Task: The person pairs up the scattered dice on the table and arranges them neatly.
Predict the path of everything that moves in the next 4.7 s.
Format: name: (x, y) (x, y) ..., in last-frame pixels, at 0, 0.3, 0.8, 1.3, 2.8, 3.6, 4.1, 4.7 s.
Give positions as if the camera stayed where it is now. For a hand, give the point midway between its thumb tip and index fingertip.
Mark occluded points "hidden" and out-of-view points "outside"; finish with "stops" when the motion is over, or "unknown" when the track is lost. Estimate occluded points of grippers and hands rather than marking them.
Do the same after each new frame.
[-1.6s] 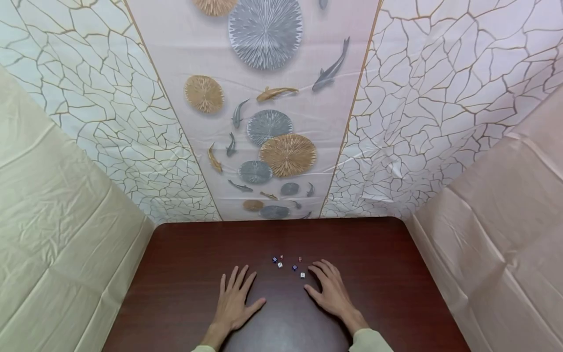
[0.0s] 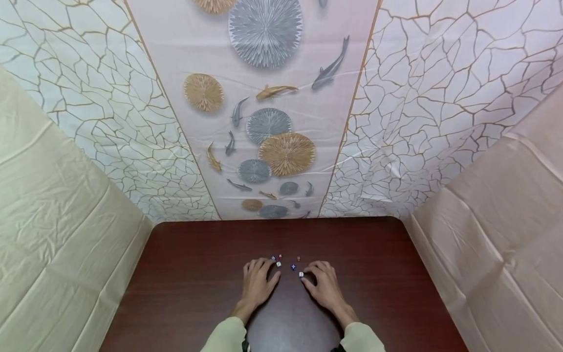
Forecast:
white die: (279, 264) (279, 264) (279, 264) (279, 265) (272, 285) (274, 290) (277, 291) (282, 291)
white die: (301, 274) (301, 275) (301, 274) (302, 275) (293, 290) stops
left hand: (283, 265) (284, 264) (284, 264) (284, 264) (278, 284) (280, 288) (283, 291) (289, 291)
right hand: (308, 274) (307, 274) (307, 273) (307, 274) (299, 289) stops

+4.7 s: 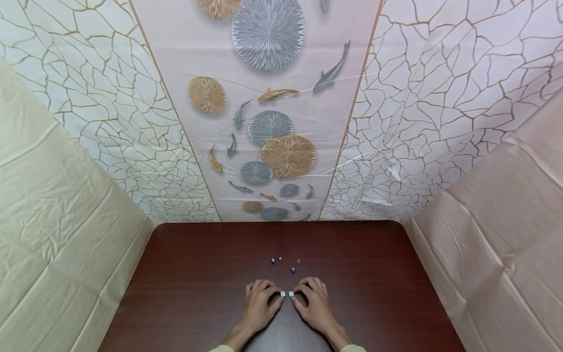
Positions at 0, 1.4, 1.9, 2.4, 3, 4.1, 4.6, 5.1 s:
right hand: (298, 293) (297, 294) (297, 293) (299, 292) (305, 277) (299, 269) stops

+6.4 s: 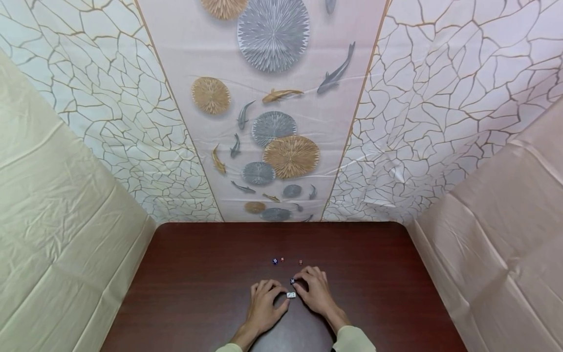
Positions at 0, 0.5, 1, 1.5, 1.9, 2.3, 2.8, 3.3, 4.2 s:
blue die: (275, 262) (275, 262) (275, 262) (275, 262) (275, 262) (275, 261) (275, 261) (275, 262) (283, 278)
left hand: (294, 294) (294, 294) (293, 293) (284, 281) (279, 267) (279, 261) (280, 260) (281, 262) (288, 278)

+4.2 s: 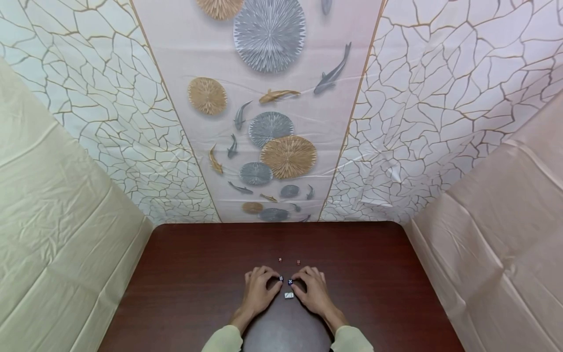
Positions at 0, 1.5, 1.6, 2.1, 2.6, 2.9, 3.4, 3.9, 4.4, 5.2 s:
right hand: (297, 282) (297, 281) (297, 281) (298, 280) (308, 271) (310, 266) (307, 262) stops

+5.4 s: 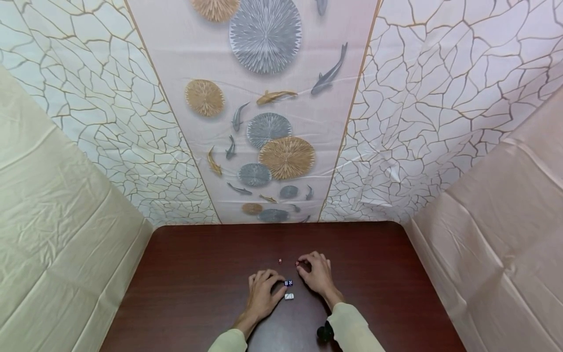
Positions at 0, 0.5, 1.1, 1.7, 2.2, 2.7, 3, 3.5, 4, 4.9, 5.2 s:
small red die: (297, 263) (297, 264) (292, 271) stops
left hand: (292, 282) (292, 282) (291, 282) (291, 282) (290, 283) (283, 275) (281, 266) (284, 260) (285, 260) (287, 264) (289, 269)
right hand: (303, 262) (302, 262) (298, 269) stops

